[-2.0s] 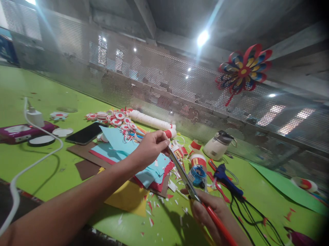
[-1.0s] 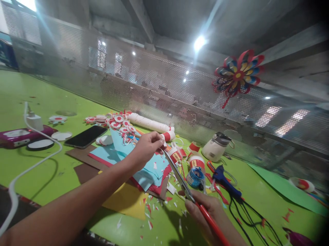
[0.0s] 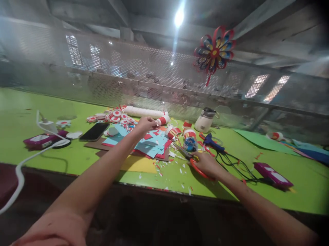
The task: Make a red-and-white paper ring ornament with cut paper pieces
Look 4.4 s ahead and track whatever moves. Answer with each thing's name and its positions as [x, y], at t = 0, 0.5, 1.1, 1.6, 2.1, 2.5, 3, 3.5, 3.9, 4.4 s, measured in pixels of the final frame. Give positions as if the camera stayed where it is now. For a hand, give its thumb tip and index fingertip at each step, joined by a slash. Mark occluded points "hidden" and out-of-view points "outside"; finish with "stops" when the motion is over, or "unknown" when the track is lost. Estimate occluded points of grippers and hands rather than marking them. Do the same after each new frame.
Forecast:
small red-and-white paper piece: [157, 124] [154, 130] [147, 129] [146, 130] [160, 135] [169, 136] [174, 137] [174, 137] [174, 136] [176, 136]
left hand: [160, 124]/[156, 123] [156, 132]/[153, 130] [148, 128]/[146, 128] [148, 129]/[146, 128] [159, 134]/[156, 132] [169, 136]/[168, 135] [174, 136]/[174, 137] [173, 137]/[173, 138] [175, 137]/[175, 138] [179, 139]/[177, 138]
right hand: [190, 161]/[191, 155] [195, 162]/[195, 155] [156, 144]/[159, 142] [155, 142]/[156, 139] [162, 136]/[164, 139] [170, 136]/[170, 138] [174, 137]/[175, 140] [173, 138]/[173, 140] [173, 137]/[174, 140] [176, 136]/[177, 140]

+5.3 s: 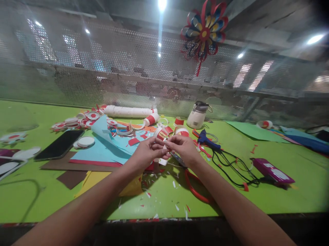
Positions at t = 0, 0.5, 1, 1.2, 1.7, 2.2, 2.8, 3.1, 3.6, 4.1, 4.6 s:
left hand: [170, 151]/[164, 146] [170, 151]/[167, 146] [169, 152]/[167, 150] [170, 155]/[167, 152] [168, 154]/[168, 150] [165, 153]/[165, 153] [168, 152]/[168, 151] [170, 149]/[169, 153] [170, 148]/[166, 154] [171, 150]/[169, 155] [172, 156]/[171, 160]
right hand: [165, 143]/[167, 146] [168, 141]/[170, 144] [169, 143]/[169, 146] [169, 144]/[169, 146] [169, 143]/[171, 146] [167, 141]/[170, 146] [168, 140]/[170, 144] [170, 142]/[170, 144] [173, 136]/[169, 139] [167, 144]/[168, 147] [171, 146]/[169, 147]

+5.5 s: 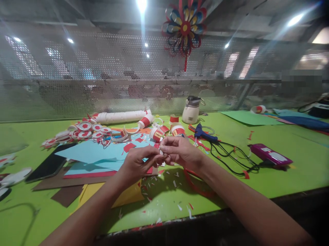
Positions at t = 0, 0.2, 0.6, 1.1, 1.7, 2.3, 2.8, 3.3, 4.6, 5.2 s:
left hand: [162, 157]/[163, 159] [163, 159]/[165, 159] [162, 153]/[167, 161] [164, 157]/[168, 164] [161, 152]/[163, 157] [160, 150]/[158, 159] [160, 150]/[158, 160] [160, 151]/[159, 161] [165, 158]/[169, 158] [165, 157]/[168, 160]
right hand: [162, 148]/[163, 149] [162, 148]/[164, 149] [164, 149]/[164, 150] [163, 153]/[162, 155] [164, 156]/[156, 143] [163, 153]/[155, 147] [162, 153]/[156, 148] [161, 155]/[154, 142] [162, 154]/[162, 154] [160, 151]/[162, 152]

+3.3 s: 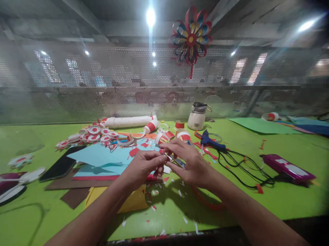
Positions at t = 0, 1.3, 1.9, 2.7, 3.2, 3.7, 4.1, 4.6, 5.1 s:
left hand: [166, 158]/[165, 168] [171, 165]/[175, 165] [170, 164]/[174, 167] [166, 161]/[164, 168] [160, 148]/[167, 160] [167, 157]/[167, 159] [164, 157]/[164, 161] [163, 156]/[162, 160] [163, 157]/[165, 160]
right hand: [167, 162]/[160, 148] [168, 160]/[168, 161] [165, 157]/[167, 159] [167, 163]/[160, 156] [167, 159]/[165, 158] [165, 158]/[162, 154] [164, 159]/[161, 155] [184, 162]/[182, 159] [210, 188]/[193, 170]

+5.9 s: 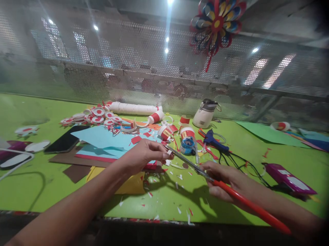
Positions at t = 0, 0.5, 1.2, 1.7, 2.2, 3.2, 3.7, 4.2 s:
scissors with red and yellow handles: [212, 180] [212, 180] [213, 182] [217, 183] [196, 173] stops
small red-and-white paper piece: [169, 153] [169, 153] [170, 154] [170, 157] [167, 154] [177, 139] [179, 144] [179, 145]
left hand: [171, 157]/[169, 160] [172, 158]/[170, 161] [171, 159]/[169, 162] [171, 159]/[169, 163] [168, 152]/[166, 155] [164, 142]/[164, 145] [119, 108]/[122, 108] [136, 127]/[135, 122]
right hand: [205, 189]/[199, 178] [204, 190]/[204, 186] [203, 190]/[198, 184] [208, 189]/[209, 189] [199, 177]/[197, 167] [176, 136]/[178, 139] [179, 141]/[180, 144] [177, 145]/[179, 149]

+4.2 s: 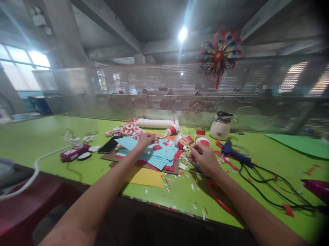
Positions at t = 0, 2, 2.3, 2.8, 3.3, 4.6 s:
small red-and-white paper piece: [191, 148] [187, 150] stops
white paper disc: [95, 148] hidden [103, 136] [133, 154] [135, 145] [139, 147]
right hand: [188, 147]/[191, 151] [187, 151]/[188, 155] [186, 151]/[188, 155] [186, 152]/[188, 155] [184, 153]/[187, 156] [184, 153]/[187, 158]

